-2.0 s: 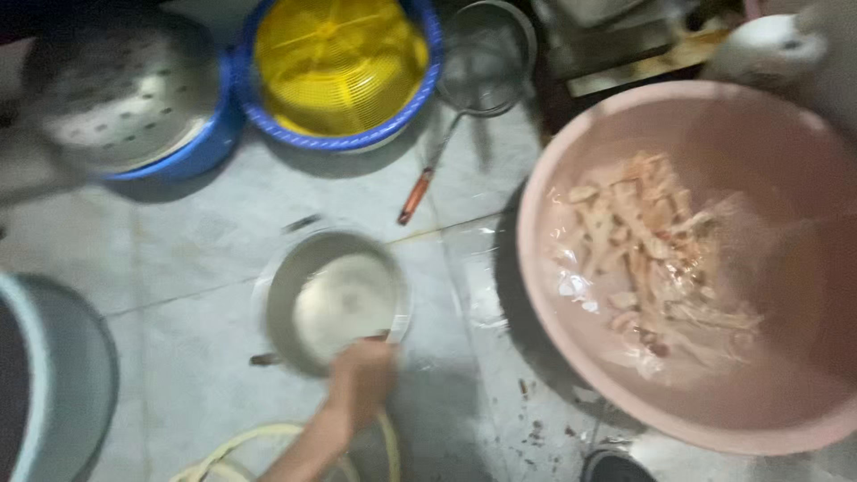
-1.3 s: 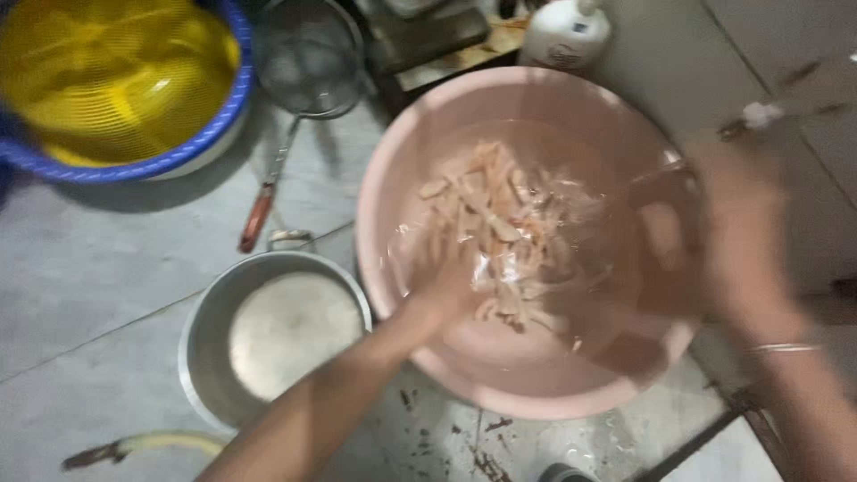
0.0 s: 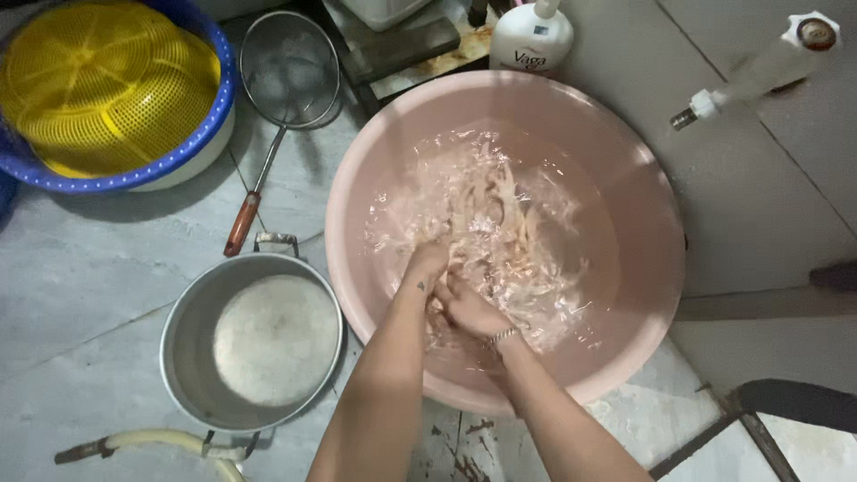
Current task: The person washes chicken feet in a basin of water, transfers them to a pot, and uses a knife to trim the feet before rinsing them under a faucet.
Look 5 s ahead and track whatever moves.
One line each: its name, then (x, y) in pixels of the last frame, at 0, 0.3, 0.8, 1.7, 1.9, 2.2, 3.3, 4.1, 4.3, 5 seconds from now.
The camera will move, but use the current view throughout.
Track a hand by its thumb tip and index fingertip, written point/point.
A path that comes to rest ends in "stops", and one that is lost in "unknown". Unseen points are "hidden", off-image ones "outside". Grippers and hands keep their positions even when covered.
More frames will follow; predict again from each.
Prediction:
raw chicken foot: (453, 261) hidden hidden (458, 247) (459, 249) (455, 244) (254, 288) (303, 335) stops
raw chicken foot: hidden hidden hidden hidden hidden hidden (497, 251) (494, 251) (489, 244) (479, 230)
left hand: (457, 238)/(453, 257) (453, 244)/(452, 262) (462, 234)/(458, 243) (466, 205)/(460, 222) (474, 212)/(470, 240) (470, 212)/(456, 232) (266, 293)/(271, 303) (496, 243)/(480, 251) (491, 231)/(490, 240) (456, 202)/(475, 228)
right hand: (462, 265)/(456, 300) (445, 300)/(450, 318) (451, 273)/(450, 309) (447, 278)/(460, 311) (460, 276)/(459, 289) (484, 265)/(491, 259) (490, 267)/(500, 255) (494, 258)/(500, 265) (471, 262)/(481, 288) (477, 242)/(483, 261)

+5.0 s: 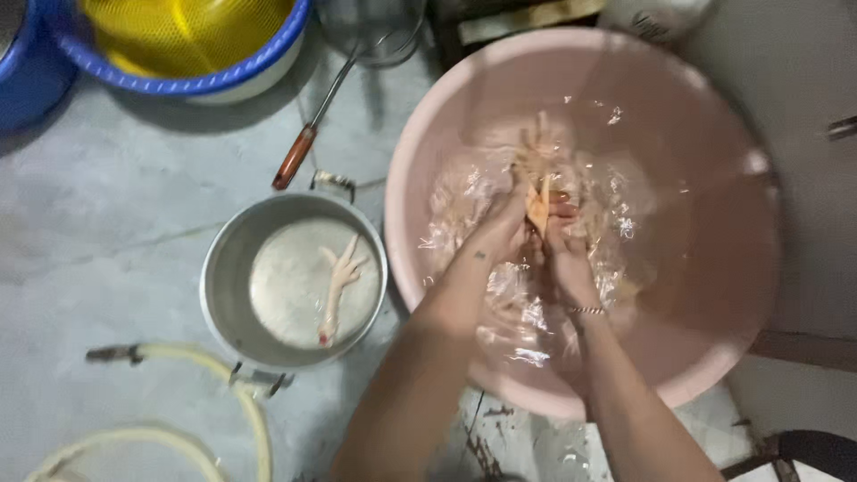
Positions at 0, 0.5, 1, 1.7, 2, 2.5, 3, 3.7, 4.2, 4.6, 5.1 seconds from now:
raw chicken foot: (538, 212) (556, 201) (504, 227) (530, 208) (534, 184) (527, 201) (534, 190) (292, 279) (299, 281) stops
raw chicken foot: hidden hidden hidden hidden hidden hidden hidden hidden (544, 240) (552, 229) (550, 218)
left hand: (527, 176)/(536, 208) (533, 163)/(568, 176) (487, 152)/(522, 189) (523, 190)/(518, 194) (533, 186)/(539, 186) (532, 182)/(533, 179) (543, 214)/(526, 184) (353, 313)/(322, 285) (344, 304)/(357, 286) (337, 294)/(345, 294) (546, 240)/(521, 244)
right hand: (532, 223)/(530, 244) (568, 209)/(543, 237) (509, 249)/(503, 264) (536, 231)/(533, 268) (541, 226)/(531, 243) (538, 228)/(532, 229) (540, 242)/(552, 243) (515, 315)/(506, 295) (551, 230)/(535, 239) (548, 219)/(546, 235) (530, 233)/(538, 249)

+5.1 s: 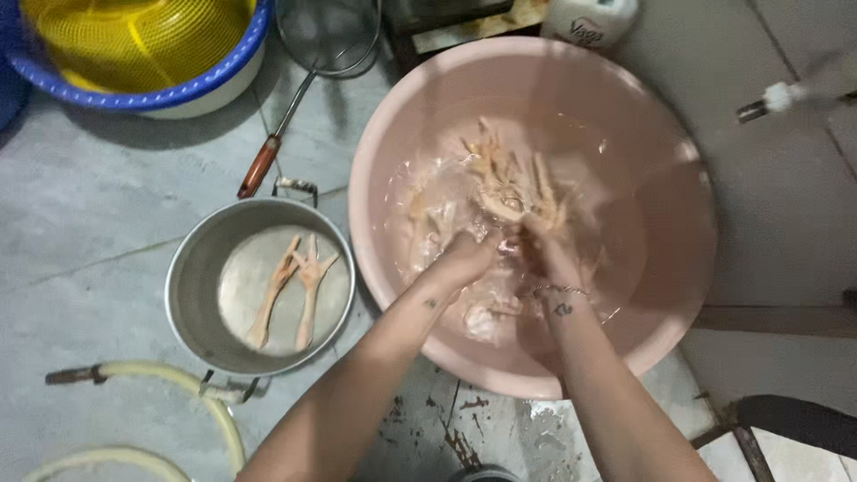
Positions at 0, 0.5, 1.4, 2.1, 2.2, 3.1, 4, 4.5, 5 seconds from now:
raw chicken foot: (516, 214) (487, 215) (471, 227) (474, 228) (484, 234) (323, 141) (284, 287) stops
left hand: (511, 234)/(490, 241) (506, 216)/(492, 240) (470, 173)/(484, 206) (452, 173)/(470, 197) (479, 190)/(469, 193) (324, 172)/(324, 170) (526, 261)/(520, 244) (514, 219)/(517, 256) (514, 227)/(512, 227)
right hand: (498, 230)/(507, 246) (480, 252)/(490, 252) (468, 255)/(466, 268) (470, 256)/(486, 272) (487, 251)/(493, 275) (517, 307)/(526, 310) (551, 220)/(551, 223) (514, 247)/(524, 231) (509, 245)/(518, 238)

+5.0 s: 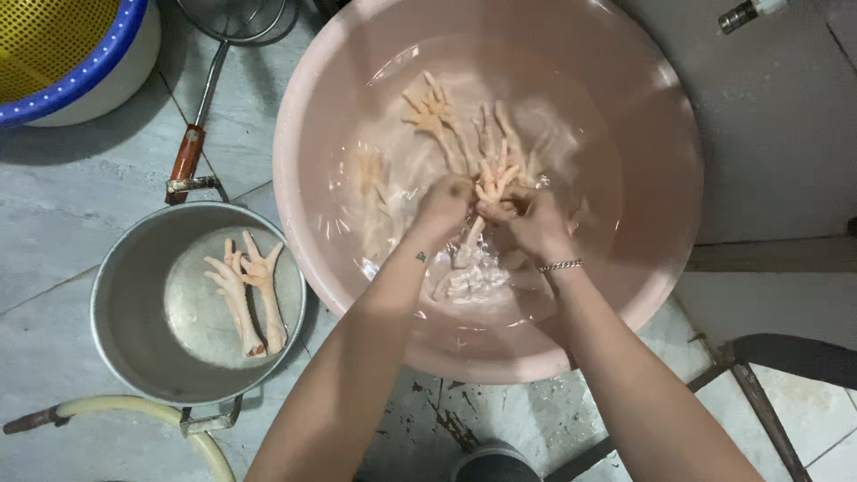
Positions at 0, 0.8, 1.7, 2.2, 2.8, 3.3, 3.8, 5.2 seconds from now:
raw chicken foot: (489, 197) (470, 208) (449, 180) (203, 165) (190, 313) stops
raw chicken foot: hidden hidden hidden hidden (487, 209) (442, 176) (471, 174) (435, 223)
left hand: (479, 192)/(479, 191) (445, 182)/(446, 200) (455, 153)/(443, 174) (268, 202)/(268, 196) (372, 199)/(367, 167) (424, 140)/(438, 150) (430, 131)/(461, 145) (439, 202)/(441, 206)
right hand: (476, 212)/(486, 202) (474, 238)/(485, 237) (470, 213)/(473, 236) (471, 270)/(467, 260) (480, 250)/(482, 249) (456, 191)/(450, 233) (468, 189)/(482, 229) (427, 249)/(444, 277)

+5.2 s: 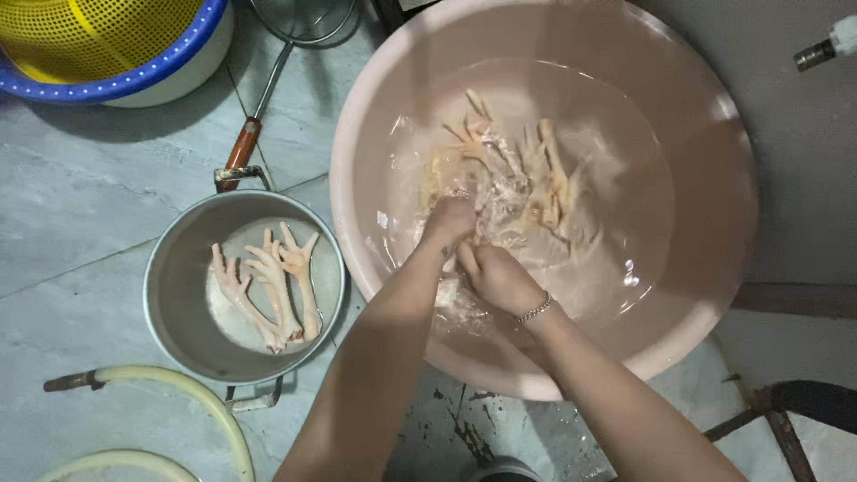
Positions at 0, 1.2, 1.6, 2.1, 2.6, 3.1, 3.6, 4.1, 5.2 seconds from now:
raw chicken foot: (467, 230) (251, 301) stops
raw chicken foot: hidden (524, 250) (513, 204) (504, 186) (495, 189) (472, 200) (493, 182) (465, 198) (303, 146)
left hand: (475, 210)/(475, 215) (334, 216)/(335, 188) (508, 161)/(501, 167) (509, 195)/(499, 170) (505, 166)/(507, 188) (480, 159)/(483, 173) (450, 121)/(508, 158) (484, 150)/(477, 166) (305, 148)/(292, 135)
right hand: (459, 255)/(472, 285) (502, 249)/(502, 221) (514, 227)/(514, 225) (503, 223)/(507, 212) (470, 228)/(485, 214) (472, 244)/(470, 227) (498, 209)/(488, 208) (469, 222)/(470, 234) (496, 283)/(486, 256)

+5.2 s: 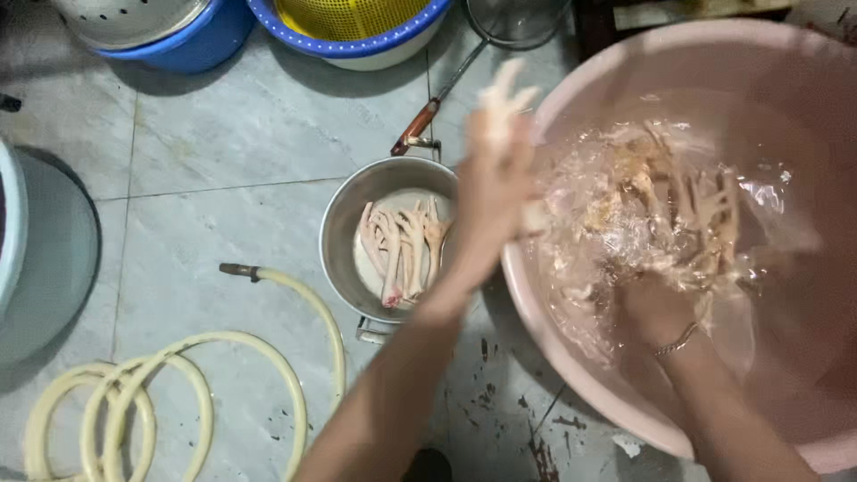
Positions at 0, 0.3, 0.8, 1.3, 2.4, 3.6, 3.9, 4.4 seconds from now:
raw chicken foot: (503, 131) (420, 239) (463, 228) stops
raw chicken foot: hidden hidden (665, 227) (658, 215) (691, 218) (675, 204) (648, 212) (711, 213)
left hand: (527, 133)/(506, 119) (427, 205)/(399, 211) (695, 217)/(661, 222) (661, 171)/(646, 205) (706, 188)/(702, 198) (704, 196)/(694, 200) (679, 188)/(668, 211) (729, 213)/(710, 154)
right hand: (624, 318)/(619, 288) (610, 308)/(625, 288) (642, 259)/(668, 239) (643, 262)/(634, 274) (672, 225)/(649, 250) (663, 236)/(647, 257) (634, 241)/(625, 255) (762, 234)/(686, 239)

